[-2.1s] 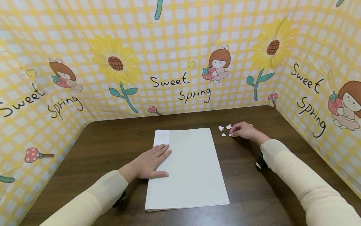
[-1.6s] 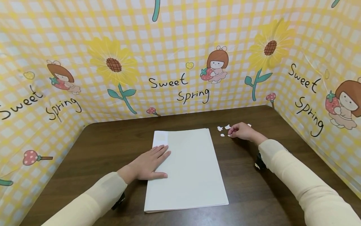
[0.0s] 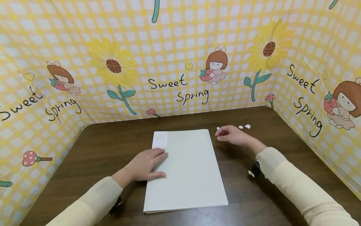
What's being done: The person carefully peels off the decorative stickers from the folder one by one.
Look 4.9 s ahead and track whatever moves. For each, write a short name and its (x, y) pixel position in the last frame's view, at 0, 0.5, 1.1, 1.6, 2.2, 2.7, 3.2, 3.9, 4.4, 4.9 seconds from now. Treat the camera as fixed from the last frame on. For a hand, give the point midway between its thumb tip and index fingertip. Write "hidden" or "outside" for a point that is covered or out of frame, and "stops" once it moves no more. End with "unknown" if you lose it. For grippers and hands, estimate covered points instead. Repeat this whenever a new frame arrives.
cream folder: (184, 168) (184, 168) (184, 168) (184, 168) (185, 168) (185, 167) (184, 166) (185, 164) (187, 161) (189, 159)
left hand: (161, 162) (154, 155) (150, 154) (149, 154) (149, 153) (147, 153) (147, 152) (150, 148) (150, 144) (156, 142)
right hand: (210, 137) (194, 146) (178, 162) (175, 169) (174, 169) unknown

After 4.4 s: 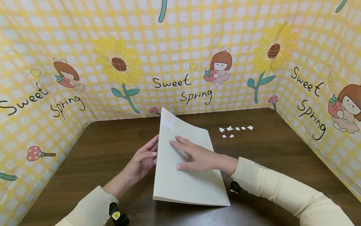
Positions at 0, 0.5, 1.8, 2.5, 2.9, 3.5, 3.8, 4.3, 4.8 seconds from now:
cream folder: (190, 160) (192, 158) (185, 147) (181, 149) (178, 151) (177, 152) (180, 153) (182, 157) (183, 161)
left hand: (154, 143) (159, 140) (170, 118) (176, 114) (180, 120) (184, 128) (184, 135) (184, 141) (178, 150)
right hand: (168, 152) (167, 142) (176, 118) (182, 112) (183, 116) (183, 124) (187, 126) (192, 133) (196, 137)

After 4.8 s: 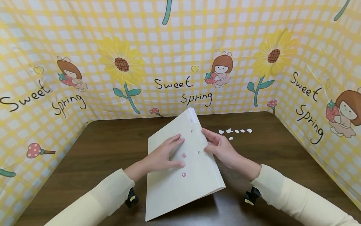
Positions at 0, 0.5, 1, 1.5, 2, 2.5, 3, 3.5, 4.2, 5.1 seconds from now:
right hand: (196, 138) (200, 143) (202, 150) (202, 153) (202, 154) (202, 155) (202, 155) (195, 145) (184, 147) (183, 150)

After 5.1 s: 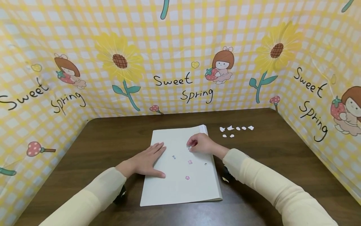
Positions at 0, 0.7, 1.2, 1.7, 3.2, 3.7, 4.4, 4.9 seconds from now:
small narrow sticker: (189, 148) (188, 148) (188, 148) (188, 148) (188, 148) (189, 149) (196, 146) (204, 144)
right hand: (183, 148) (182, 149) (182, 150) (181, 150) (182, 150) (184, 149) (191, 145) (199, 142)

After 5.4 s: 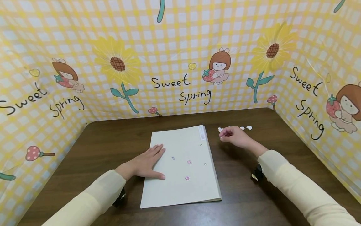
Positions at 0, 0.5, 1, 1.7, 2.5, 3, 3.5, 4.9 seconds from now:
small narrow sticker: (221, 139) (234, 138) (237, 137) stops
right hand: (214, 138) (228, 136) (230, 136) (231, 137) (233, 136) (222, 139) (199, 146) (182, 162)

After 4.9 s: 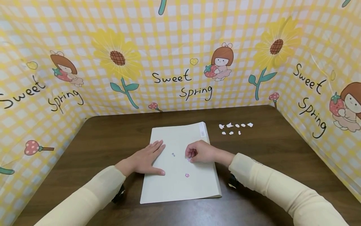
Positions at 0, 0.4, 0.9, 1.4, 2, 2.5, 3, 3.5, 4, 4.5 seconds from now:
pale pink sticker: (189, 159) (189, 159) (189, 159) (189, 159) (188, 159) (188, 159) (189, 159) (194, 155) (203, 148) (215, 137)
right hand: (182, 159) (183, 159) (182, 159) (182, 159) (183, 159) (183, 158) (184, 157) (190, 152) (199, 146) (211, 139)

